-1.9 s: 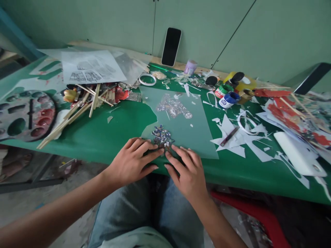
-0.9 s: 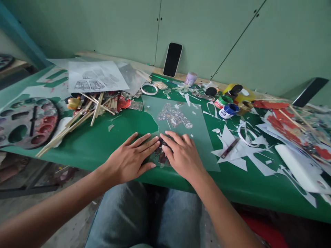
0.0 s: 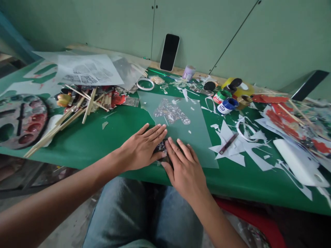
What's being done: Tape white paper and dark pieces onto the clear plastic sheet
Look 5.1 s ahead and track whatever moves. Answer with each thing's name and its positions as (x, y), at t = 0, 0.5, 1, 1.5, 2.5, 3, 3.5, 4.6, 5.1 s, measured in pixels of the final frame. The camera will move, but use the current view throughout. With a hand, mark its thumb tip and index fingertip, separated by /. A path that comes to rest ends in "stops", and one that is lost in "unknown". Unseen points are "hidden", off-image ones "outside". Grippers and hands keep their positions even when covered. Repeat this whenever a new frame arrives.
clear plastic sheet: (179, 130) (179, 130) (179, 130) (179, 130) (167, 113) (177, 125) (174, 127) stops
dark printed figure cutout: (161, 149) (161, 149) (161, 147) (161, 147) (160, 141) (159, 138) (157, 148) stops
tapered white paper piece: hidden hidden hidden hidden hidden (238, 116) (161, 134) stops
white tape roll: (145, 84) (145, 84) (145, 84) (145, 84) (145, 84) (145, 84) (145, 84) (166, 87) (170, 85)
left hand: (166, 154)/(169, 134) (159, 172)/(165, 146) (156, 176)/(163, 149) (155, 176)/(163, 153) (144, 141)/(146, 138) (149, 151)/(157, 146) (153, 157)/(157, 148) (174, 98)/(176, 95) (170, 102)/(175, 106)
right hand: (164, 163)/(164, 144) (164, 157)/(161, 139) (167, 166)/(160, 149) (159, 169)/(162, 143) (181, 116)/(186, 116) (233, 117)/(230, 113) (166, 141)/(168, 136) (174, 95)/(170, 87) (172, 97)/(172, 82)

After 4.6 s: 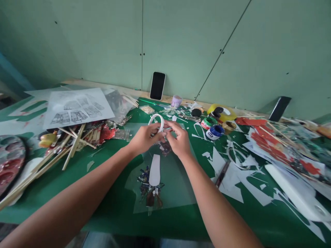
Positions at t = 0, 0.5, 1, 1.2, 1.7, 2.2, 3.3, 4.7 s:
white tape roll: (156, 125) (160, 124) (158, 127) (156, 128) (154, 128) (148, 130) (141, 129) (141, 129)
left hand: (165, 134)/(167, 128) (161, 137)/(166, 139) (162, 136)/(165, 136) (162, 135)/(163, 138) (160, 135)/(161, 138) (153, 131)/(155, 128) (163, 141)/(163, 128) (156, 168)/(165, 137)
right hand: (165, 130)/(160, 121) (163, 133)/(161, 120) (165, 132)/(165, 135) (167, 132)/(168, 135) (165, 133)/(163, 135) (168, 129)/(166, 127) (169, 131)/(171, 137) (159, 154)/(168, 159)

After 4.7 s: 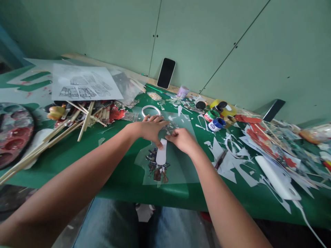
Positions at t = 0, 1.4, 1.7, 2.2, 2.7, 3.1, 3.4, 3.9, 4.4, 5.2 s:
white tape roll: (151, 112) (159, 107) (161, 107) (151, 110) stops
left hand: (162, 149)/(171, 123) (164, 115)/(167, 110) (165, 115)/(167, 118) (170, 108)/(169, 112) (170, 120)/(165, 124) (164, 116)/(165, 117) (165, 178)/(169, 167) (163, 179)/(166, 166) stops
right hand: (165, 137)/(173, 142) (170, 113)/(169, 110) (172, 109)/(169, 115) (175, 109)/(165, 106) (172, 117)/(171, 119) (176, 112)/(176, 116) (165, 146)/(166, 149) (161, 147)/(163, 152) (161, 148)/(164, 151) (162, 140)/(167, 139)

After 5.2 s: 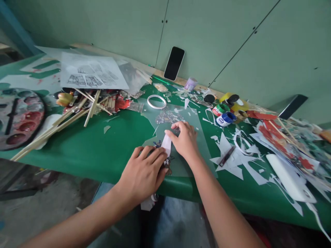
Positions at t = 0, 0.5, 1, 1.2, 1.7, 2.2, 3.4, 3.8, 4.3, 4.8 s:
white tape roll: (157, 102) (160, 103) (173, 97) (168, 97) (160, 93) (159, 100) stops
left hand: (166, 168)/(168, 158) (163, 106)/(162, 107) (177, 103)/(177, 104) (173, 105)/(175, 104) (164, 101)/(168, 102) (178, 99)/(174, 106) (163, 143)/(181, 120) (164, 142)/(180, 120) (164, 143)/(179, 119) (167, 141)/(180, 121)
right hand: (166, 132)/(172, 131) (172, 106)/(168, 103) (185, 101)/(184, 98) (179, 104)/(177, 104) (192, 96)/(187, 96) (183, 99)/(177, 97) (171, 138)/(174, 143) (171, 139)/(173, 144) (172, 136)/(175, 133) (170, 142)/(172, 132)

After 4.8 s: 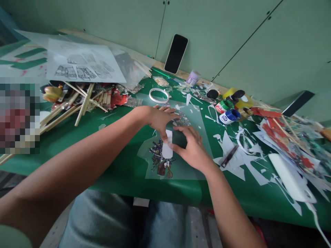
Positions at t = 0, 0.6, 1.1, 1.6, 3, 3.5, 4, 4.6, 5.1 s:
white tape roll: (159, 96) (159, 96) (165, 97) (169, 97) (164, 96) (158, 96) stops
left hand: (168, 140)/(181, 118) (172, 137)/(184, 111) (163, 100)/(162, 102) (171, 104)/(176, 99) (170, 101)/(168, 99) (178, 103)/(174, 106) (177, 106)/(175, 109) (164, 147)/(186, 131) (163, 148)/(185, 132)
right hand: (170, 141)/(173, 131) (194, 90)/(189, 100) (176, 103)/(173, 98) (180, 102)/(179, 99) (188, 95)/(182, 90) (192, 97)/(189, 99) (184, 105)/(185, 109) (175, 156)/(174, 161) (173, 156)/(170, 162)

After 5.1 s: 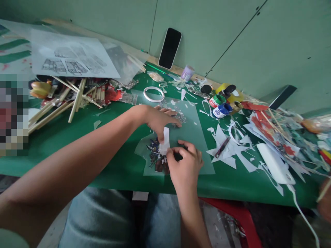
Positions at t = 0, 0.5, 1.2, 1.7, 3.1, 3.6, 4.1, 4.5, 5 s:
tapered white paper piece: (164, 143) (166, 141) (168, 136) (169, 137) (170, 105) (169, 108) (170, 108) (171, 107) (175, 96)
left hand: (160, 142)/(181, 126) (160, 151)/(181, 126) (164, 144)/(184, 120) (168, 130)/(172, 125) (176, 94)/(171, 100) (177, 95)/(173, 100) (177, 96)/(173, 101) (177, 95)/(174, 100) (174, 89)/(170, 90)
right hand: (170, 150)/(167, 155) (170, 151)/(174, 153) (169, 141)/(172, 137) (170, 132)/(172, 132) (185, 93)/(180, 92) (180, 94)/(175, 96) (182, 95)/(175, 97) (184, 94)/(178, 97) (182, 94)/(178, 98)

